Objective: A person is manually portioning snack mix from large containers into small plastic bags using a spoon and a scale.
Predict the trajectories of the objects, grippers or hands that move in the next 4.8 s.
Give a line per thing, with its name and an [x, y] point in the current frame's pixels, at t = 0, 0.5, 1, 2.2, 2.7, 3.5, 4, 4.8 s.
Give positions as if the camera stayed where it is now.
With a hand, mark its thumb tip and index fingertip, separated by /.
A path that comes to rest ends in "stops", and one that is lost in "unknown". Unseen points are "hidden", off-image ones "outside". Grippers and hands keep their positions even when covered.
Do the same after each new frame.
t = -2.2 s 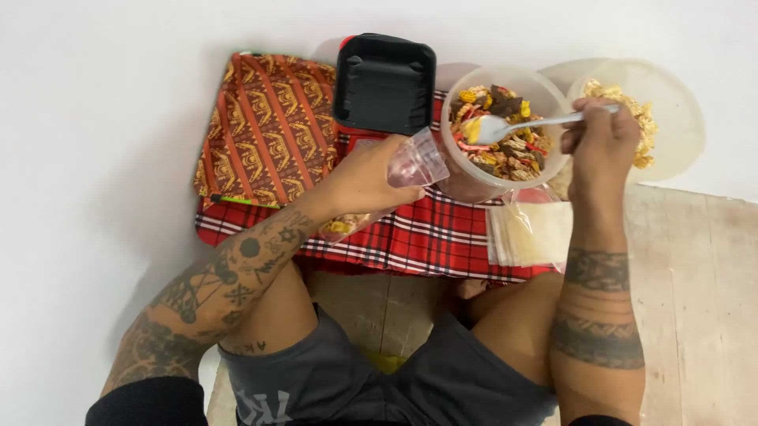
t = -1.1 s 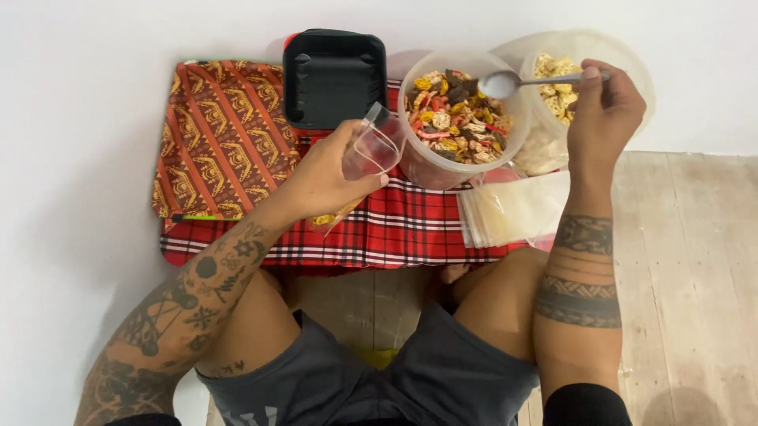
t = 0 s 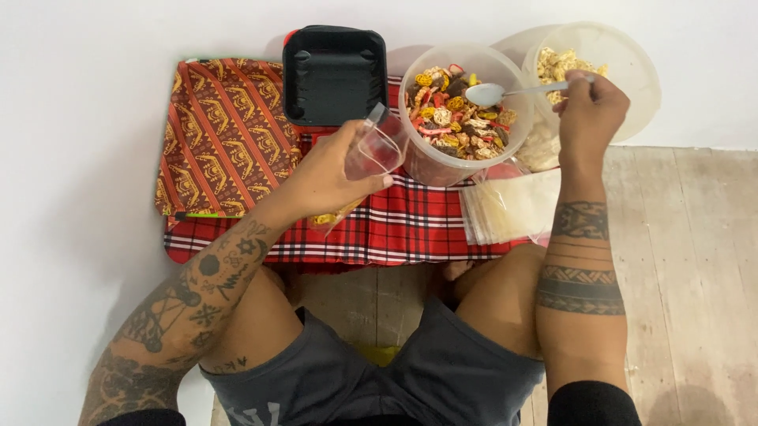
metal spoon: [528, 90] [524, 75] [530, 91] [524, 97] [501, 100] [388, 154] [379, 166] [533, 85]
left hand: [385, 182]/[368, 128] [390, 189]/[371, 135] [389, 190]/[370, 133] [388, 193]/[372, 140] [389, 191]/[376, 142] [378, 188]/[380, 133] [380, 193]/[386, 139] [369, 186]/[368, 134]
right hand: [576, 75]/[564, 74] [541, 73]/[541, 88] [573, 77]/[556, 79] [572, 81]/[552, 83] [576, 73]/[557, 75] [395, 156]/[390, 155] [394, 167]/[385, 162] [565, 66]/[560, 63]

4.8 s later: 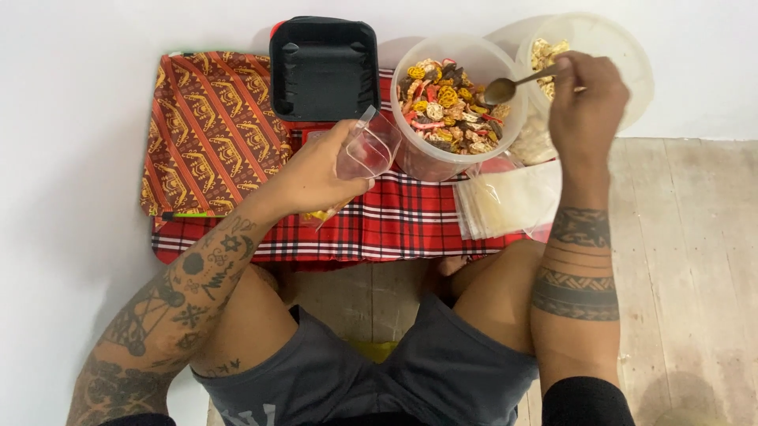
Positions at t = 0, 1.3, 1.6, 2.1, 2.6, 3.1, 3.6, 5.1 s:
metal spoon: [531, 78] [520, 86] [508, 85] [521, 67] [513, 77] [515, 79] [517, 84] [409, 149]
clear zip bag with snack mix: [353, 166] [356, 173] [358, 173] [358, 173] [358, 173] [358, 173] [359, 173] [397, 168]
left hand: [363, 184]/[362, 130] [375, 188]/[362, 137] [379, 189]/[364, 136] [377, 191]/[362, 134] [376, 191]/[366, 138] [377, 191]/[367, 141] [379, 188]/[369, 157] [335, 248]/[362, 216]
right hand: [563, 58]/[558, 54] [563, 77]/[547, 77] [547, 74]/[530, 75] [567, 60]/[550, 55] [542, 70]/[535, 66] [553, 69]/[537, 70] [572, 69]/[555, 66] [450, 120]/[442, 116]

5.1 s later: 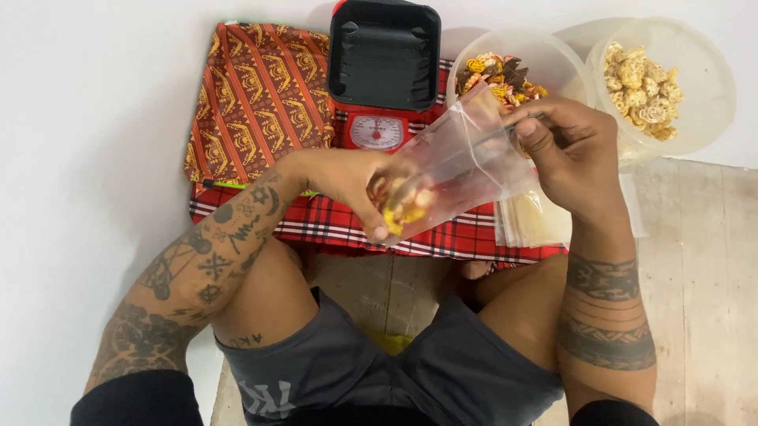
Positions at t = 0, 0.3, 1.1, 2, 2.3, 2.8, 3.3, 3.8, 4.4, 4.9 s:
metal spoon: [468, 148] [520, 109] [536, 92] [566, 92] [576, 91] [572, 97] [502, 108] [538, 96] [578, 95] [568, 99]
clear zip bag with snack mix: [452, 166] [465, 118] [451, 109] [442, 106] [440, 130] [435, 153] [450, 131] [444, 129] [429, 101] [431, 99]
left hand: [380, 238]/[408, 210] [402, 199]/[425, 154] [403, 185]/[414, 141] [414, 178]/[414, 135] [408, 192]/[409, 169] [404, 207]/[405, 192] [406, 194]/[414, 157] [405, 188]/[414, 152] [426, 147]/[418, 126] [419, 128]/[420, 132]
right hand: [517, 123]/[509, 119] [572, 97]/[571, 97] [623, 77]/[600, 70] [623, 77]/[610, 74] [650, 88]/[633, 76] [656, 84]/[636, 74] [559, 90]/[556, 82] [579, 82]/[579, 82] [643, 76]/[635, 69] [629, 88]/[607, 87]

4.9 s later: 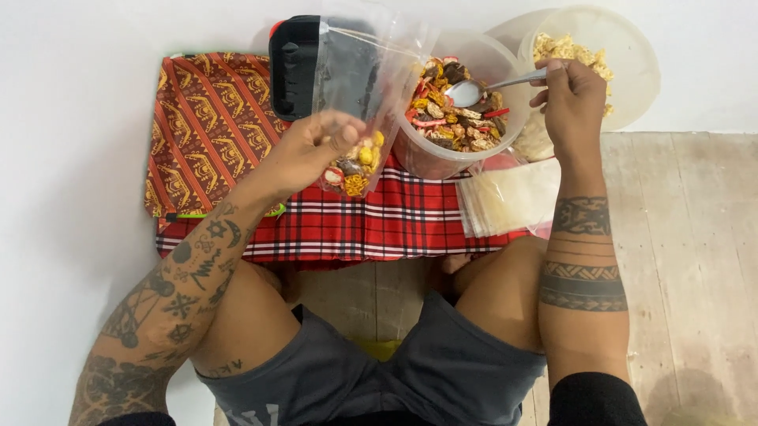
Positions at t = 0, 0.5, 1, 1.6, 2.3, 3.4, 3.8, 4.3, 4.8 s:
metal spoon: [505, 83] [501, 86] [499, 82] [484, 85] [483, 88] [418, 136] [435, 103] [499, 61] [488, 82]
clear zip bag with snack mix: [366, 103] [376, 113] [376, 126] [370, 124] [376, 153] [392, 143] [393, 130] [372, 122] [340, 104]
left hand: [356, 132]/[364, 135] [329, 111]/[365, 144] [336, 116]/[360, 154] [333, 113]/[356, 153] [350, 129]/[349, 171] [371, 207]/[385, 159] [364, 191]/[373, 151] [356, 182]/[362, 145] [354, 130]/[350, 120]
right hand: [556, 64]/[537, 67] [560, 70]/[538, 71] [558, 64]/[539, 65] [540, 67]/[521, 69] [547, 55]/[525, 60] [446, 99]/[448, 98] [488, 76]/[488, 71] [592, 32]/[577, 36] [540, 60]/[532, 58]

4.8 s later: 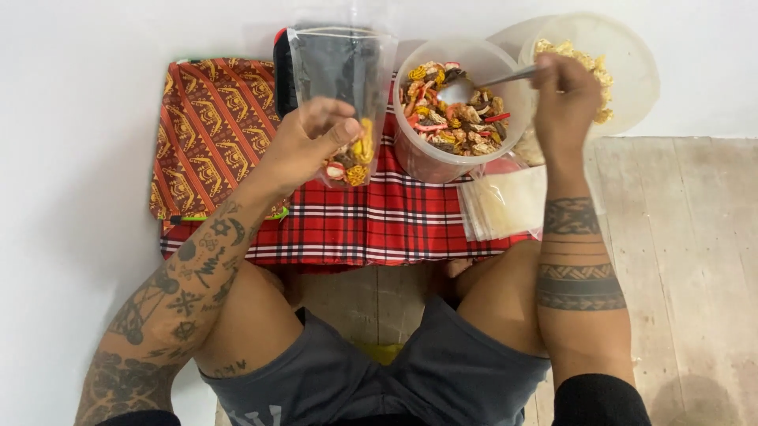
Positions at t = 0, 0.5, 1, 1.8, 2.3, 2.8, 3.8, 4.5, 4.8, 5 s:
metal spoon: [491, 82] [511, 62] [485, 79] [489, 76] [506, 75] [401, 120] [398, 100] [511, 102] [511, 140] [503, 146]
clear zip bag with snack mix: [343, 101] [347, 106] [355, 108] [372, 154] [376, 160] [376, 145] [377, 129] [359, 119] [356, 112] [355, 114]
left hand: [358, 127]/[353, 117] [299, 95]/[358, 125] [314, 94]/[356, 104] [350, 125]/[362, 163] [353, 131]/[357, 167] [349, 119]/[357, 163] [333, 112]/[357, 139] [317, 98]/[352, 120] [308, 91]/[346, 112] [305, 92]/[350, 113]
right hand: [544, 60]/[536, 57] [542, 47]/[534, 43] [510, 62]/[503, 64] [529, 68]/[521, 61] [568, 60]/[558, 51] [459, 99]/[449, 90] [490, 75]/[481, 80] [543, 101]/[530, 104] [518, 158]/[519, 142] [511, 163]/[511, 129]

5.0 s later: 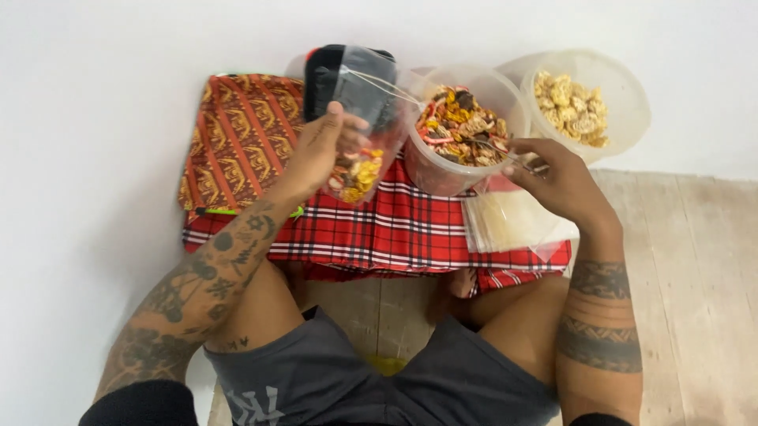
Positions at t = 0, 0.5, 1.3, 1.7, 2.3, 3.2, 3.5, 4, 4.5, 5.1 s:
metal spoon: [497, 149] [460, 139] stops
clear zip bag with snack mix: [370, 127] [380, 129] [355, 54] [349, 64] [345, 71] [345, 71] [345, 71] [345, 71] [353, 63] [341, 43]
left hand: [329, 103]/[365, 124] [334, 112]/[373, 124] [343, 107]/[312, 57] [352, 130]/[342, 112] [353, 249]/[358, 224] [358, 222]/[362, 191] [359, 224]/[362, 189] [360, 221]/[361, 191] [349, 109]/[345, 83] [372, 107]/[331, 73]
right hand: [508, 175]/[510, 145] [467, 152]/[460, 144] [372, 109]/[382, 91] [389, 155]/[385, 146] [409, 220]/[404, 202] [408, 222]/[409, 207] [408, 221]/[408, 205] [406, 219]/[404, 202] [393, 133]/[392, 128] [380, 95]/[378, 88]

